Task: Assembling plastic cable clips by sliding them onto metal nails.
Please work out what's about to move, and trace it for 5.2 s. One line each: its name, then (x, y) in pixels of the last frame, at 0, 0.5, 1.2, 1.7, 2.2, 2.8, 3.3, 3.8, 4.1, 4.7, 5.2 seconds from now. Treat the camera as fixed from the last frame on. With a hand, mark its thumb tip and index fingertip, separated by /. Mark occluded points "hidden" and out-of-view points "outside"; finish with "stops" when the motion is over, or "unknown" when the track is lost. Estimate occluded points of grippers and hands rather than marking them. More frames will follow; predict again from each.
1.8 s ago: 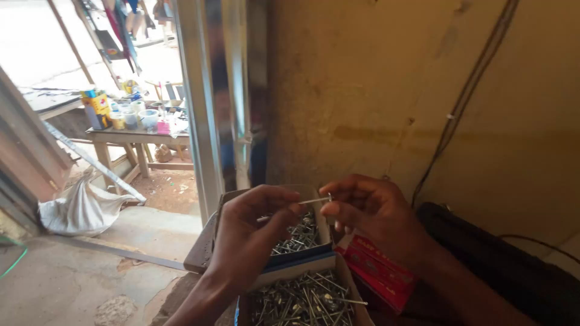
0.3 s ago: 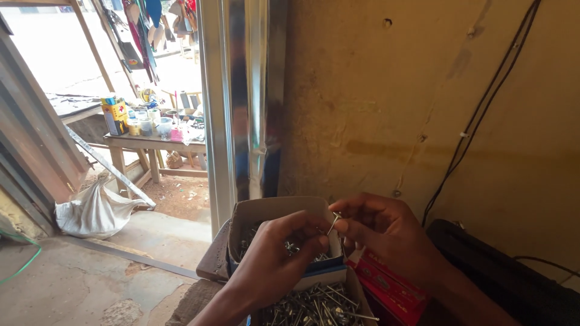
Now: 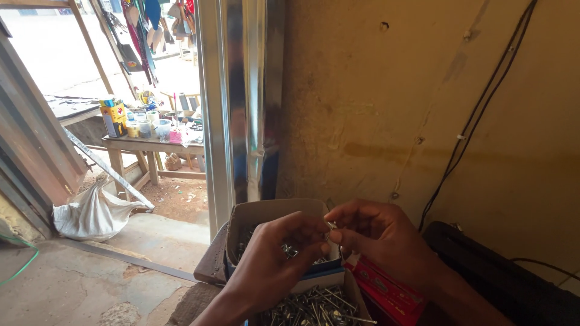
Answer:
metal nail with wide shiny head: (330, 227) (325, 226) (340, 214) (335, 217) (332, 225) (332, 220) (336, 219) (336, 219) (336, 219) (336, 219) (331, 222)
metal nail with wide shiny head: hidden hidden hidden hidden hidden hidden hidden hidden hidden (353, 281) (313, 224)
left hand: (325, 247)/(325, 234) (321, 241)/(320, 205) (316, 241)/(317, 236) (313, 248)/(316, 236) (312, 254)/(320, 235) (322, 256)/(326, 244) (327, 253)/(331, 247) (341, 323)/(346, 317) outside/(344, 325) (342, 289)/(345, 283) (314, 230)/(315, 227)
right hand: (335, 236)/(327, 223) (337, 232)/(329, 217) (354, 204)/(346, 197) (343, 219)/(337, 213) (338, 226)/(334, 216) (335, 222)/(336, 213) (347, 212)/(340, 204) (346, 214)/(339, 207) (344, 215)/(336, 208) (345, 216)/(336, 211) (337, 233)/(328, 217)

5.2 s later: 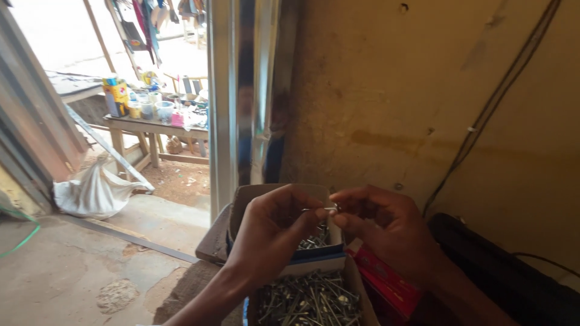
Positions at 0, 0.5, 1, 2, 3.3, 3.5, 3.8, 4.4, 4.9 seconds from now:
metal nail with wide shiny head: (336, 208) (338, 204) (344, 204) (358, 187) (356, 192) stops
metal nail with wide shiny head: (319, 209) (313, 223) (312, 244) (339, 203) (330, 198) (331, 197) (332, 197) (337, 199) (334, 195)
left hand: (319, 215)/(320, 212) (327, 235)/(327, 211) (326, 251)/(332, 221) (339, 216)/(341, 196) (332, 206)/(332, 195) (333, 205)/(334, 194) (336, 206)/(339, 194) (339, 207)/(347, 196) (335, 203)/(342, 192)
right hand: (342, 219)/(334, 203) (346, 209)/(339, 197) (348, 208)/(345, 199) (362, 189)/(363, 179) stops

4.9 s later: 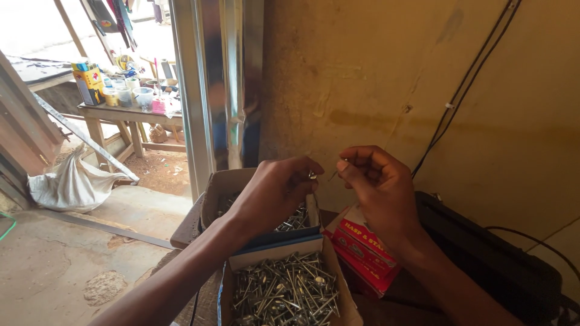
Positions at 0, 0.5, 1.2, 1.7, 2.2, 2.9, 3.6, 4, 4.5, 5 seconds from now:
metal nail with wide shiny head: (335, 172) (335, 173) (334, 177) (321, 185) (318, 185) (319, 195) (319, 199) stops
metal nail with wide shiny head: (312, 176) (313, 178) (314, 181) hidden hidden hidden hidden (312, 182) (311, 181) (317, 189)
left hand: (313, 184)/(320, 172) (317, 189)/(322, 177) (314, 192)/(323, 178) (301, 187)/(314, 164) (303, 180)/(312, 162) (298, 182)/(305, 166) (305, 184)/(315, 169) (309, 185)/(317, 178) (310, 182)/(315, 175) (314, 189)/(318, 186)
right hand: (342, 165)/(342, 158) (341, 166)/(341, 159) (342, 169)/(341, 164) (324, 188)/(324, 183) (320, 195)/(320, 188) (323, 184)/(323, 186) (329, 178)/(327, 176) (319, 188)/(320, 186) (320, 192)/(319, 186) (321, 191)/(321, 191)

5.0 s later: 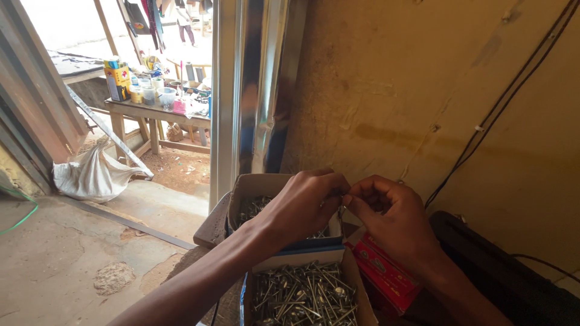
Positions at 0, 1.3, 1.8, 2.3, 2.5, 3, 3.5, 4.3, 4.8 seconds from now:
left hand: (343, 197)/(346, 194) (337, 201)/(351, 182) (324, 194)/(342, 173) (331, 187)/(339, 173) (334, 187)/(339, 174) (333, 189)/(338, 175) (334, 190)/(339, 175) (334, 190)/(340, 175) (347, 197)/(347, 183)
right hand: (348, 200)/(347, 200) (347, 201)/(348, 201) (356, 196)/(355, 193) (360, 194)/(358, 190) (357, 193)/(354, 189) (349, 199)/(350, 191) (349, 199)/(349, 192) (358, 191)/(353, 186) (360, 192)/(355, 184)

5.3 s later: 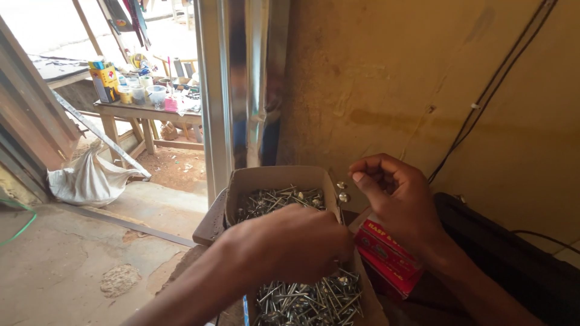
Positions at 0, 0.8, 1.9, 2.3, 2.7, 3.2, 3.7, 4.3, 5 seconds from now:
metal nail with wide shiny head: hidden (353, 251) (336, 141) (336, 176) (336, 185) (337, 184) (338, 181) (335, 180) (335, 186)
left hand: (331, 267)/(324, 274) (339, 225)/(346, 229) (316, 158)/(316, 159) (313, 161)/(313, 163) (312, 162)/(313, 163) (313, 163)/(314, 164) (314, 167)/(315, 167) stops
right hand: (358, 178)/(353, 173) (360, 176)/(353, 169) (346, 144)/(344, 136) (330, 175)/(331, 169) (328, 180)/(329, 175) (329, 179)/(332, 178) (333, 178)/(335, 175) (330, 174)/(332, 170) (330, 178)/(334, 178)

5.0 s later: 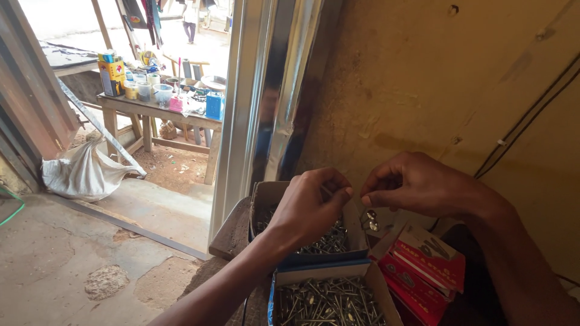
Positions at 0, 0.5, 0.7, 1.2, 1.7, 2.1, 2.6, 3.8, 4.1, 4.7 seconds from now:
metal nail with wide shiny head: (365, 210) (367, 212) (369, 213) (369, 214) (368, 217) (373, 220) stops
right hand: (362, 202)/(362, 202) (363, 206)/(364, 206) (363, 208)/(366, 206) (364, 209)/(362, 206) (361, 211)/(362, 209) (362, 204)/(371, 217) (370, 211)/(370, 213) (373, 195)/(371, 196) (396, 210)/(382, 206) (360, 302)/(357, 302)

